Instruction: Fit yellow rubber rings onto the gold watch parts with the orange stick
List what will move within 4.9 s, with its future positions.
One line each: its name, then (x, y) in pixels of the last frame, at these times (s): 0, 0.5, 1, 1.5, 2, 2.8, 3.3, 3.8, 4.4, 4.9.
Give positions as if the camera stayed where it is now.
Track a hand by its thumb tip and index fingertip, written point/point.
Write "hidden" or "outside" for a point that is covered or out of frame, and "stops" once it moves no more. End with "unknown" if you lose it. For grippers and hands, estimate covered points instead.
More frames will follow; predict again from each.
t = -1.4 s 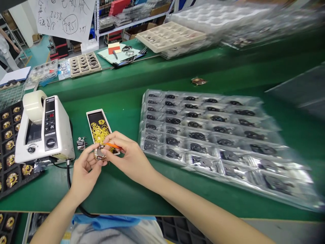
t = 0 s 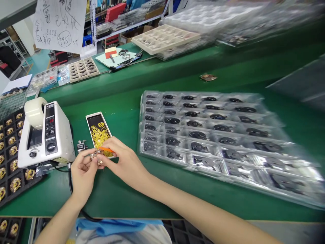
orange stick: (106, 150) (129, 189) (116, 162) (116, 164) (115, 164) (117, 165) (115, 171) (118, 172) (118, 164) (128, 159)
gold watch case: (97, 157) (93, 159) (95, 160) (95, 162) (95, 162) (95, 161) (95, 167) (93, 167) (96, 161) (104, 150)
round metal watch back: (97, 158) hidden hidden hidden hidden hidden hidden hidden hidden (104, 150)
left hand: (100, 155)/(96, 151) (99, 157)/(94, 160) (101, 158)/(99, 152) (99, 161)/(100, 153) (99, 162)/(100, 154) (100, 162)/(99, 154) (99, 161)/(95, 163) (101, 163)/(95, 166) (92, 159)/(100, 155) (54, 176)/(63, 170)
right hand: (100, 153)/(101, 155) (106, 175)/(98, 176) (102, 159)/(94, 159) (103, 161)/(96, 160) (103, 160)/(97, 160) (102, 159)/(98, 160) (102, 162)/(102, 169) (100, 163)/(109, 173) (96, 157)/(107, 171) (107, 153)/(112, 161)

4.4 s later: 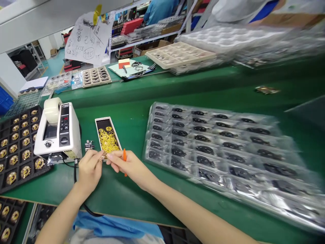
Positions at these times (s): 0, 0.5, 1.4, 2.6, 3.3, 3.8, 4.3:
orange stick: (125, 161) (136, 157) (124, 167) (123, 163) (127, 176) (137, 104) (150, 134)
gold watch case: (104, 157) (114, 147) (111, 171) (110, 169) (112, 192) (121, 110) (120, 111)
gold watch case: (1, 168) (1, 168) (1, 168) (1, 168) (1, 168) outside (50, 170)
round metal watch back: hidden (114, 147) (111, 171) (110, 169) (114, 191) hidden hidden
left hand: (101, 156)/(108, 153) (65, 165)/(72, 162) (107, 173)/(104, 186) (105, 167)/(102, 180) (116, 201)/(116, 177) (4, 169)/outside (51, 165)/(52, 165)
right hand: (106, 153)/(113, 168) (117, 150)/(119, 159) (121, 168)/(120, 173) (119, 168)/(120, 174) (122, 183)/(111, 186) (121, 107)/(122, 109) (149, 114)/(136, 132)

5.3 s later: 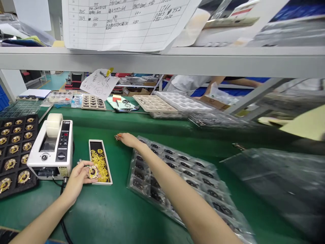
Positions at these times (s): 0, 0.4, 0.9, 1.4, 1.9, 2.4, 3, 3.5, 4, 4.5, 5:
orange stick: (120, 136) (119, 150) (123, 186) (124, 186) (123, 182) (113, 197) (122, 190) (112, 196) (137, 191) (111, 190) (119, 191)
gold watch case: (118, 137) (155, 141) stops
gold watch case: (92, 172) (93, 174) (92, 170) (96, 168) (97, 167) (96, 167) (99, 170) (98, 173) (97, 177) (102, 178) (103, 176)
left hand: (92, 165)/(93, 164) (93, 169)/(96, 166) (92, 165)/(93, 162) (95, 167)/(94, 161) (95, 167)/(94, 161) (93, 166)/(92, 159) (100, 174)/(97, 162) (99, 174)/(98, 164) (102, 181)/(98, 176) (103, 183)/(103, 174) (99, 181)/(103, 172)
right hand: (116, 140)/(117, 137) (121, 141)/(114, 146) (113, 182)/(116, 187) (115, 182)/(112, 183) (117, 179)/(113, 181) (112, 198)/(100, 196) (116, 186)/(108, 181) (110, 192)/(99, 188) (133, 186)/(119, 182) (107, 178)/(104, 180) (108, 184)/(109, 191)

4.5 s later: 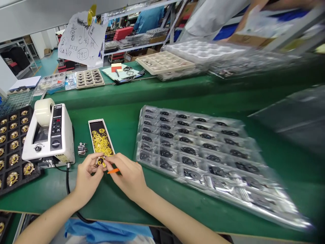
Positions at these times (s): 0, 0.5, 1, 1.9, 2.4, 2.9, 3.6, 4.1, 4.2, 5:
orange stick: (114, 171) (122, 171) (126, 161) (162, 152) (117, 152) (117, 153) (114, 154) (108, 155) (109, 155) (117, 166)
gold watch case: (101, 162) (102, 159) (97, 158) (93, 155) (97, 156) (99, 158) (99, 157) (96, 158) (96, 159) (97, 162)
round metal watch back: hidden hidden hidden (149, 147) (98, 157) (99, 158) (99, 158) (96, 159) (96, 159) hidden
left hand: (104, 166)/(104, 156) (101, 164)/(104, 154) (95, 157)/(97, 154) (95, 157)/(93, 147) (98, 160)/(96, 147) (102, 162)/(99, 149) (102, 162)/(101, 150) (99, 156)/(96, 152) (99, 157)/(97, 153) (102, 159)/(98, 157)
right hand: (107, 160)/(105, 162) (110, 166)/(111, 173) (122, 159)/(118, 161) (153, 149)/(147, 153) (103, 154)/(102, 160) (103, 155)/(102, 161) (104, 154)/(104, 160) (99, 156)/(98, 155) (99, 156)/(98, 158) (103, 159)/(98, 158)

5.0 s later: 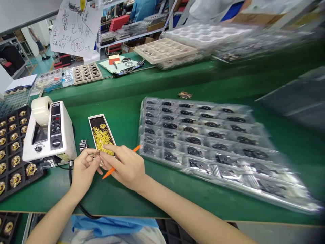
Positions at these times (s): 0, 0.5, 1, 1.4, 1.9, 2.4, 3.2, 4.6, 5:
orange stick: (121, 163) (120, 163) (121, 164) (125, 156) (122, 171) (121, 164) (127, 164) (121, 168) (122, 169)
gold watch case: (100, 159) (99, 160) (98, 160) (100, 163) (98, 166) (98, 161) (103, 158) (108, 176) (108, 175)
round metal watch back: hidden hidden hidden (100, 163) hidden hidden (102, 157) (108, 176) (108, 175)
left hand: (104, 156)/(100, 154) (106, 159)/(101, 152) (105, 161)/(103, 154) (102, 156)/(97, 158) (110, 168)/(99, 168) (105, 157)/(101, 165) (48, 172)/(58, 169) (104, 173)/(102, 187) (107, 175)/(104, 188)
right hand: (105, 156)/(100, 155) (106, 159)/(102, 160) (106, 160)/(99, 159) (107, 151)/(106, 156) (104, 165)/(117, 178) (103, 157)/(112, 168) (106, 161)/(112, 167) (115, 172)/(118, 177) (115, 173)/(118, 178)

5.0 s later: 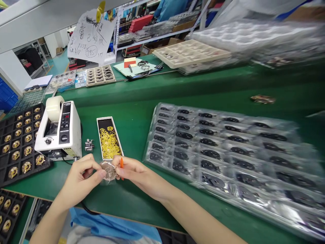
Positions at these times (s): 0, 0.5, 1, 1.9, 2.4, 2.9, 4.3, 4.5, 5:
orange stick: (122, 167) (121, 166) (119, 163) (127, 159) (137, 104) (153, 148) (128, 165) (124, 170) (144, 168)
gold watch case: (108, 171) (108, 170) (106, 169) (106, 173) (120, 111) (130, 107) stops
gold watch case: (13, 172) (13, 172) (13, 172) (13, 172) (16, 173) (40, 169) (101, 151) (101, 151) (100, 155)
left hand: (107, 170)/(103, 182) (108, 168)/(106, 180) (104, 167)/(100, 178) (58, 176)/(61, 168) (15, 172)/(13, 173) (39, 166)/(39, 166) (103, 151)/(101, 141) (104, 151)/(103, 143) (106, 155)/(103, 148)
right hand: (115, 168)/(118, 175) (114, 168)/(117, 175) (113, 168)/(116, 175) (116, 162)/(112, 172) (124, 107)/(124, 109) (156, 127)/(133, 143) (116, 160)/(106, 155) (114, 163)/(103, 156) (128, 158)/(116, 155)

